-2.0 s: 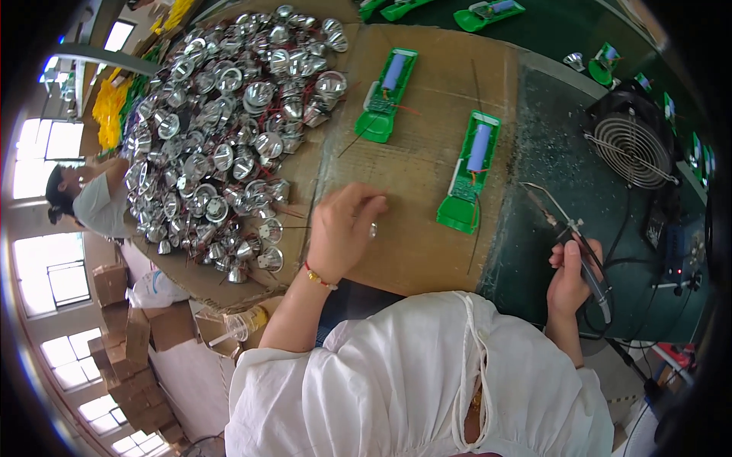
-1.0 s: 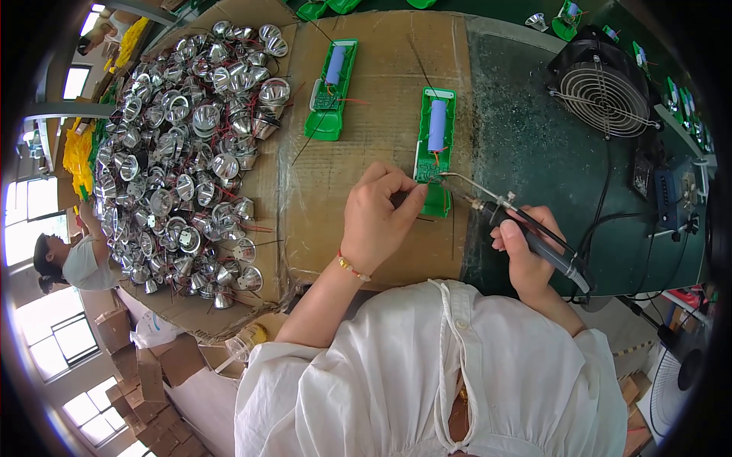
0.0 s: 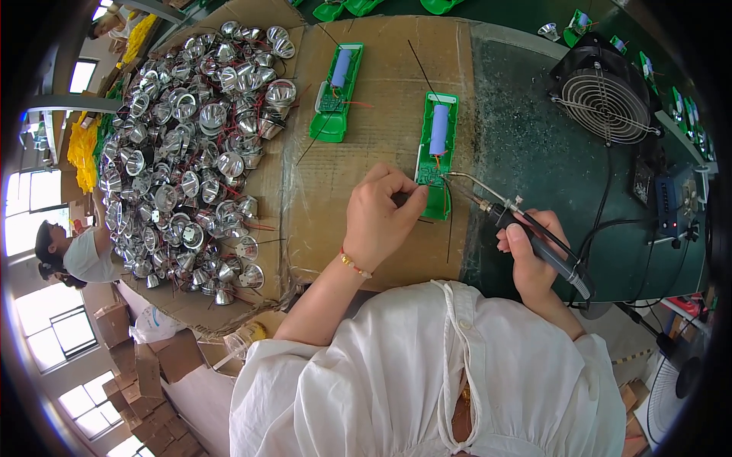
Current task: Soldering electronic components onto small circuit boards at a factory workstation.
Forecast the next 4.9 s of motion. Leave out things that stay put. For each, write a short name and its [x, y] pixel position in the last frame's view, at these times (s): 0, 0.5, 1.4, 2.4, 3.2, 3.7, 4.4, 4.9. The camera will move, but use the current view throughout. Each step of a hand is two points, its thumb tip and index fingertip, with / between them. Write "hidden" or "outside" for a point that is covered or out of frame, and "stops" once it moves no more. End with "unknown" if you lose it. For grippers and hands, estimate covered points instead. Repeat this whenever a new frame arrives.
soldering iron with solder feeder: [535, 239] [536, 239] [533, 231] [558, 225] [568, 213] [574, 227] [527, 225] [528, 225]
green housing with battery and circuit board: hidden hidden hidden outside [437, 140] stops
silver reflector cup with wires: hidden [382, 216] [407, 225] [534, 22] stops
silver reflector cup with wires: hidden hidden hidden hidden hidden [235, 163] [391, 184] hidden
left hand: [421, 190]/[414, 193] [407, 206]/[404, 200] [417, 194]/[409, 197] [489, 7]/outside [373, 162]/[344, 127] [258, 140]/[253, 137] [417, 169]/[412, 174] [420, 173]/[416, 173]
right hand: [510, 228]/[516, 218] [510, 227]/[515, 218] [507, 220]/[512, 211] [539, 207]/[542, 206] [556, 199]/[555, 196] [558, 205]/[559, 200] [501, 209]/[509, 204] [500, 207]/[508, 203]

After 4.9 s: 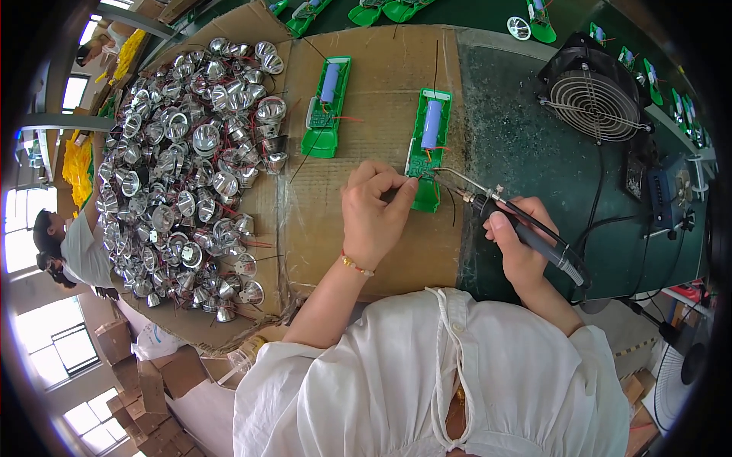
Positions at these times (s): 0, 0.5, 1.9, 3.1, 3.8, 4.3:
soldering iron with solder feeder: [522, 230] [522, 228] [520, 222] [557, 226] [542, 223] [561, 213]
green housing with battery and circuit board: [428, 150] [428, 150] [428, 150] [449, 124] [535, 16] [535, 16]
green housing with battery and circuit board: [407, 7] [407, 7] [407, 7] [407, 7] [468, 1] [436, 159]
silver reflector cup with wires: hidden hidden [404, 222] [515, 33] stops
left hand: [412, 184]/[408, 184] [412, 182]/[408, 184] [408, 181]/[402, 186] [416, 163]/[410, 165] [456, 28]/[444, 5] [351, 181]/[315, 165]
right hand: [492, 214]/[501, 209] [494, 213]/[500, 208] [491, 206]/[497, 202] [535, 208]/[538, 205] [520, 211]/[526, 209] [546, 195]/[544, 195]

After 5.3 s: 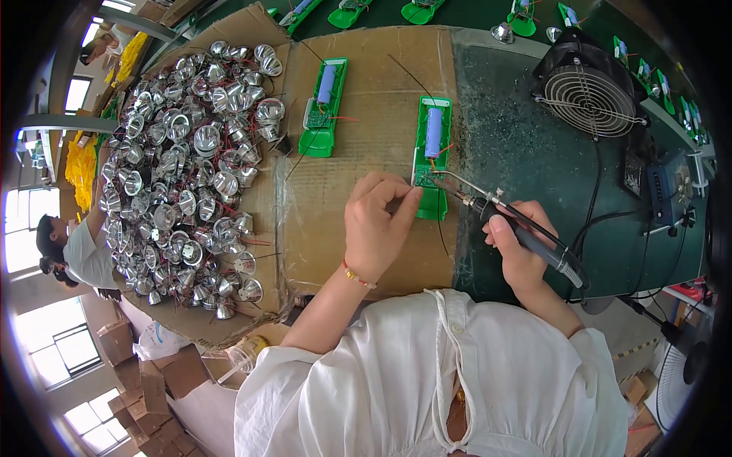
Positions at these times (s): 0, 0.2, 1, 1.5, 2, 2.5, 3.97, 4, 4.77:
soldering iron with solder feeder: [520, 232] [522, 231] [528, 231] [528, 238] [525, 238] [542, 238] [532, 211] [528, 210] [527, 229]
green housing with battery and circuit board: [431, 157] [431, 157] [431, 157] [431, 157] [431, 157] [431, 157] [453, 159] [459, 161] [495, 180]
silver reflector cup with wires: hidden hidden hidden [409, 231] [408, 233] [408, 234] [426, 242] [426, 242] [458, 240]
left hand: [415, 193]/[409, 199] [417, 192]/[410, 197] [416, 190]/[410, 196] [425, 197]/[415, 200] [426, 196]/[416, 199] [424, 196]/[415, 200] [441, 191]/[439, 166] [445, 195]/[443, 167] [466, 218]/[463, 183]
right hand: [493, 219]/[501, 213] [493, 217]/[501, 211] [502, 218]/[509, 210] [502, 224]/[508, 216] [500, 225]/[508, 219] [522, 221]/[525, 211] [510, 201]/[516, 173] [504, 206]/[510, 173] [485, 222]/[499, 181]

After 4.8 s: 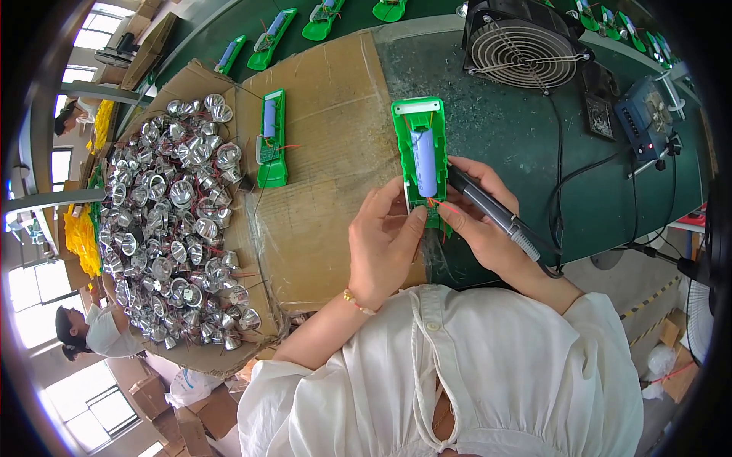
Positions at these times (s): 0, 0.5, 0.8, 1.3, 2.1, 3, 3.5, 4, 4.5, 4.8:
soldering iron with solder feeder: [486, 206] [488, 213] [483, 196] [511, 194] [521, 189] [491, 221] [478, 224] [471, 225] [478, 223] [474, 219]
green housing with battery and circuit board: [423, 168] [441, 174] [430, 146] outside stops
green housing with battery and circuit board: [390, 9] [390, 9] [390, 9] outside [371, 107] [376, 159] stops
silver reflector cup with wires: [400, 236] [420, 228] [437, 231] [430, 6] stops
silver reflector cup with wires: hidden hidden hidden hidden hidden [263, 225] [337, 211] stops
left hand: [421, 210]/[411, 177] [432, 219]/[418, 189] [426, 201]/[413, 172] [432, 5]/outside [354, 146]/[353, 152] [262, 203]/[264, 198] [360, 193]/[356, 196] stops
right hand: [439, 209]/[446, 166] [435, 211]/[456, 152] [435, 200]/[451, 149] [481, 181]/[488, 163] [496, 180]/[503, 173] [464, 222]/[472, 203] [445, 218]/[456, 206] [438, 218]/[449, 208] [446, 216]/[456, 204] [439, 212]/[450, 203]

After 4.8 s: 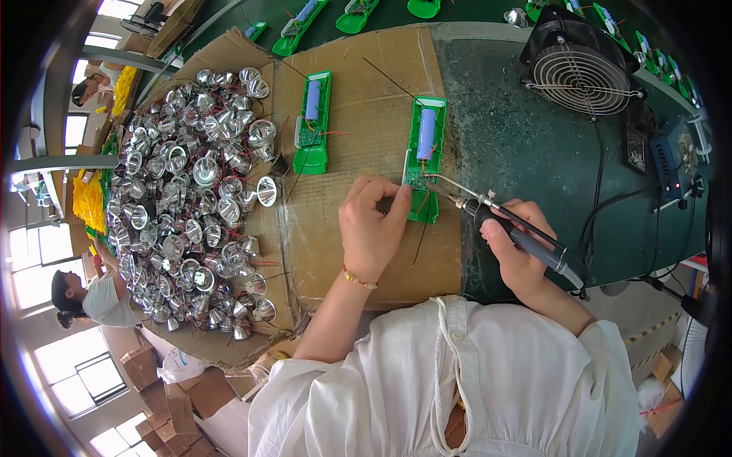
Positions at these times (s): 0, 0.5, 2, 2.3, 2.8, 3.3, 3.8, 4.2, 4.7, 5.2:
soldering iron with solder feeder: [518, 235] [520, 231] [551, 224] [559, 212] [560, 215] [565, 223] [562, 225] [559, 226] [530, 235] [516, 226]
green housing with battery and circuit board: [424, 7] [424, 7] outside [430, 128] [427, 159] stops
silver reflector cup with wires: [384, 206] hidden outside stops
silver reflector cup with wires: [265, 191] [265, 191] [265, 191] [265, 191] [268, 202] [271, 214] stops
left hand: [404, 191]/[399, 194] [404, 188]/[398, 194] [420, 16]/[417, 21] [402, 162]/[395, 171] [292, 166]/[275, 174] [325, 206]/[313, 203] [339, 207]/[331, 203] [339, 208]/[333, 204] [409, 192]/[404, 192] [410, 190]/[404, 194]
right hand: [485, 223]/[496, 216] [485, 217]/[492, 210] [523, 211]/[533, 206] [539, 201]/[541, 195] [541, 199]/[543, 193] [539, 202]/[542, 194] [541, 207]/[545, 199] [539, 210]/[543, 201] [495, 223]/[506, 215] [483, 213]/[493, 208]

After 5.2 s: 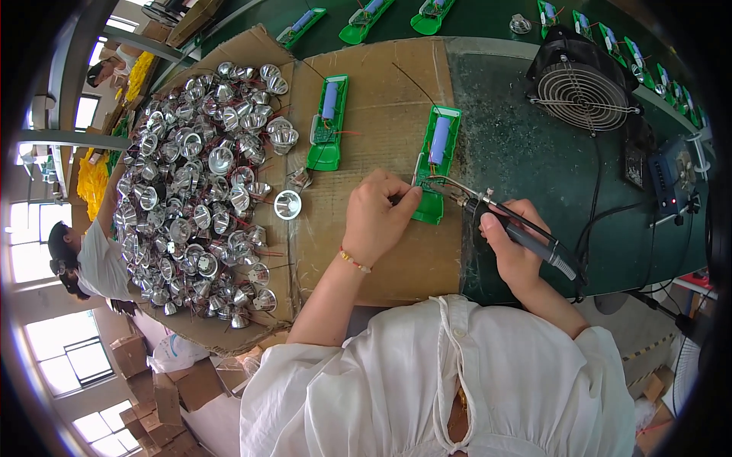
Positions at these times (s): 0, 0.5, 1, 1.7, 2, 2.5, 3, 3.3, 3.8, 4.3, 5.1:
soldering iron with solder feeder: [515, 231] [528, 234] [526, 239] [522, 246] [535, 244] [555, 240] [548, 229] [547, 228] [559, 220] [559, 221] [521, 232]
green housing with battery and circuit board: [432, 14] [432, 14] [432, 14] [432, 14] [432, 14] [432, 14] outside [460, 8] [425, 159] stops
silver reflector cup with wires: [395, 206] [399, 208] [403, 211] [444, 129] [462, 90] [488, 30] stops
left hand: [416, 192]/[410, 197] [414, 188]/[409, 192] [421, 206]/[418, 204] [420, 205]/[419, 206] [420, 204]/[418, 205] [404, 199]/[399, 199] [471, 7]/[459, 7] [443, 23]/[437, 31] [392, 192]/[385, 193] [272, 185]/[266, 193] [409, 195]/[403, 203]
right hand: [484, 217]/[494, 213] [501, 221]/[509, 215] [495, 225]/[504, 219] [493, 231]/[503, 224] [506, 225]/[516, 220] [531, 219]/[537, 216] [523, 214]/[531, 211] [519, 214]/[527, 211] [540, 202]/[540, 198] [539, 202]/[541, 197] [486, 216]/[496, 211]

